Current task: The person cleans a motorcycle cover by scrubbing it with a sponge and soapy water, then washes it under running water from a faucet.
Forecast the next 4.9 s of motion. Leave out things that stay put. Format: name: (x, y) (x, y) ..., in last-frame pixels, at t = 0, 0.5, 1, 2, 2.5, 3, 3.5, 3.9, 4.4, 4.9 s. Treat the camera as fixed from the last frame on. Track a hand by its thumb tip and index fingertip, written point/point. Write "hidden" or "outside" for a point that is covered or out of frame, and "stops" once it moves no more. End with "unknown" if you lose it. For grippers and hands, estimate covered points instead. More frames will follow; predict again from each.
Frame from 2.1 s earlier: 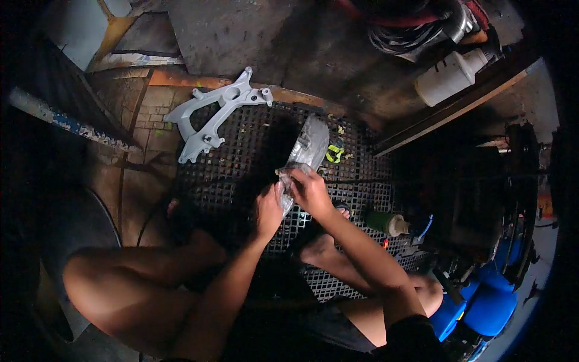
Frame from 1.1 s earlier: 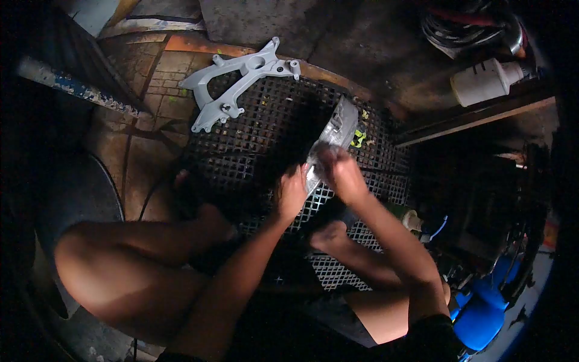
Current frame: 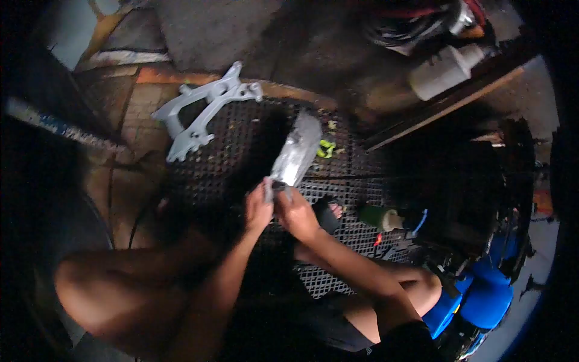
gray metal motorcycle cover: (295, 154) (293, 155) (286, 160) (279, 153) (267, 159) (287, 163) (287, 162) (276, 168) (300, 183) (323, 177)
worn yellow sponge: (280, 188) (284, 172) (298, 129) (314, 138) (300, 147) (302, 142) (305, 133) (308, 124) (354, 172) (368, 178)
left hand: (268, 179)/(271, 185) (264, 177)/(264, 183) (278, 183)/(259, 188) (266, 173)/(244, 173) (260, 146)/(244, 144) (315, 140)/(288, 134) (250, 146)/(245, 153) (246, 136)/(240, 147) (277, 136)/(274, 151) (306, 149)/(298, 164)
right hand: (281, 208)/(278, 192) (285, 190)/(286, 173) (305, 134)/(305, 122) (312, 137)/(312, 135) (300, 148)/(298, 146) (299, 155)/(291, 145) (334, 136)/(319, 135) (321, 126)/(314, 121) (341, 159)/(352, 148) (358, 174)/(366, 157)

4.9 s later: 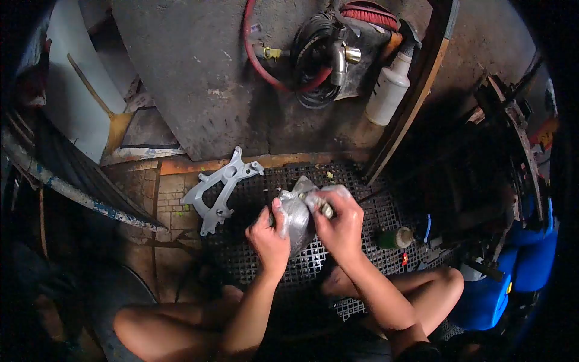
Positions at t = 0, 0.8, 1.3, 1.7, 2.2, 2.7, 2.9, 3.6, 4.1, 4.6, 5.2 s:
gray metal motorcycle cover: (297, 217) (299, 213) (294, 213) (290, 210) (290, 214) (285, 212) (288, 218) (284, 216) (279, 216) (259, 217) (269, 218)
worn yellow sponge: (324, 208) (337, 201) (317, 200) (316, 223) (309, 223) (299, 230) (306, 215) (293, 221) (304, 197) (290, 193) (325, 201)
left hand: (278, 203)/(280, 213) (278, 202)/(281, 211) (271, 200)/(274, 208) (269, 199)/(273, 209) (267, 203)/(272, 212) (268, 211)/(275, 225) (271, 209)/(277, 225) (262, 209)/(271, 226) (247, 207)/(257, 225) (221, 212)/(215, 210) (225, 204)/(232, 216)
right hand: (317, 208)/(317, 196) (334, 205)/(335, 189) (327, 208)/(314, 179) (317, 225)/(310, 208) (306, 223)/(300, 208) (298, 231)/(286, 213) (302, 219)/(293, 202) (297, 220)/(283, 207) (310, 204)/(301, 187) (294, 198)/(288, 186) (327, 216)/(335, 189)

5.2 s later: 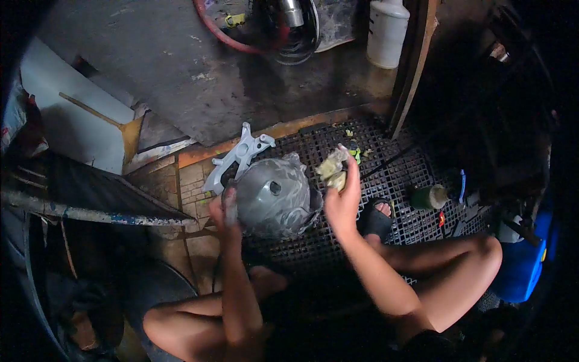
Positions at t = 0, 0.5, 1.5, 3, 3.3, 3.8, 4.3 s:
gray metal motorcycle cover: (274, 197) (276, 196) (256, 213) (278, 237) (281, 235) (284, 237) (275, 227)
worn yellow sponge: (333, 169) (312, 185) (302, 200) (301, 224) (305, 222) (288, 236) (327, 220)
left hand: (223, 191)/(235, 201) (245, 183)/(251, 183) (217, 191)/(217, 199) (267, 225)/(252, 229) (266, 219)/(255, 231) (257, 211)/(256, 214) (238, 219)/(227, 215)
right hand: (338, 187)/(342, 153) (310, 190)/(308, 174) (314, 196)/(304, 194) (313, 238)/(312, 230) (316, 230)/(315, 219) (300, 247)/(299, 237) (327, 226)/(332, 218)

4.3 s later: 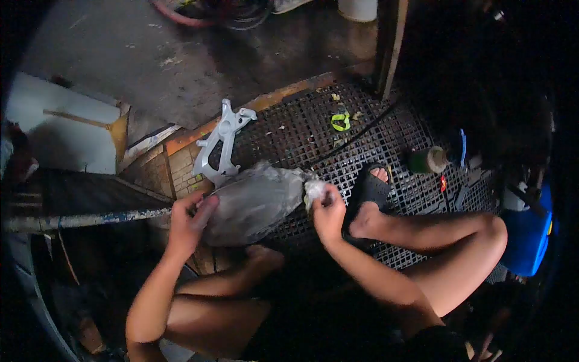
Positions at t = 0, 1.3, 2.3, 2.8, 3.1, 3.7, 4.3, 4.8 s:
gray metal motorcycle cover: (255, 205) (265, 195) (243, 207) (245, 209) (249, 212) (262, 202) (249, 202) (248, 195)
worn yellow sponge: (315, 192) (296, 174) (284, 176) (278, 180) (280, 179) (329, 175) (327, 169) (304, 170)
left hand: (213, 201)/(205, 198) (238, 184)/(240, 208) (184, 214)/(190, 221) (194, 219)/(192, 220) (207, 221)/(202, 219) (209, 208)/(208, 214) (176, 198)/(182, 199) (183, 183)/(196, 184)
right hand: (316, 198)/(320, 189) (302, 185)/(300, 170) (288, 178)/(286, 170) (285, 183)/(279, 171) (285, 183)/(283, 175) (334, 179)/(335, 171) (325, 167)/(329, 162) (304, 172)/(306, 164)

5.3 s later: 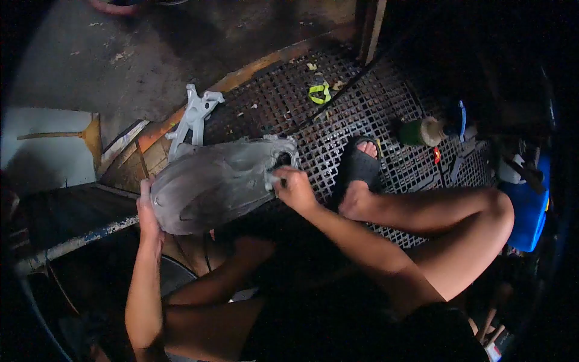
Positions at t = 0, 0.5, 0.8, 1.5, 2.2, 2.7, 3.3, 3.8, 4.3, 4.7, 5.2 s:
gray metal motorcycle cover: (222, 185) (220, 182) (219, 178) (240, 153) (241, 95) (257, 118) (239, 128) (245, 115) (251, 104) (278, 108) (236, 89)
worn yellow sponge: (272, 179) (254, 175) (253, 161) (320, 139) stops
left hand: (145, 177)/(161, 175) (143, 183)/(162, 179) (143, 184)/(163, 178) (256, 77)/(222, 116) (250, 33)/(243, 47) (260, 50)/(242, 28) (243, 82)/(228, 62) (248, 48)/(239, 40) (204, 61)/(185, 45) (257, 63)/(234, 30) (213, 100)/(196, 96)
right hand: (277, 181)/(274, 174) (262, 183)/(257, 171) (261, 168)/(259, 154) unknown

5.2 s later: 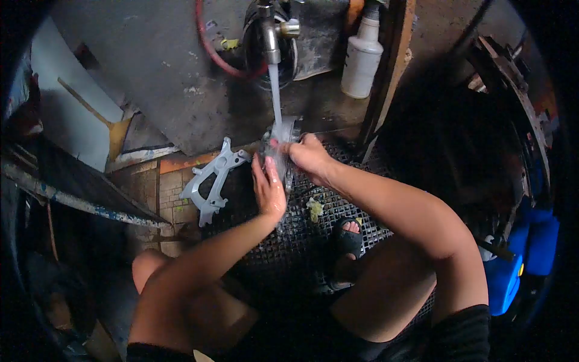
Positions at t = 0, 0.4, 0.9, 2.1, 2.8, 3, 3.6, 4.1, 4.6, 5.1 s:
gray metal motorcycle cover: (281, 158) (302, 131) (309, 124) (280, 185) (298, 169) (299, 157) (290, 166) (280, 176) (279, 176) (295, 163)
left hand: (269, 160)/(251, 152) (282, 161)/(272, 145) (292, 168)/(274, 149) (255, 172)/(246, 182) (279, 166)/(271, 170) (279, 145)/(278, 150) (294, 148)/(288, 140) (281, 149)/(260, 154) (271, 164)/(267, 162) (290, 148)/(287, 139)
right hand: (275, 145)/(279, 151) (308, 80)/(303, 93) (320, 61)/(311, 74) (322, 100)/(314, 104) (300, 217)/(291, 193) (304, 189)/(298, 176) (300, 156)/(293, 144) (289, 159)/(281, 138) (289, 151)/(275, 135) (312, 136)/(307, 119)

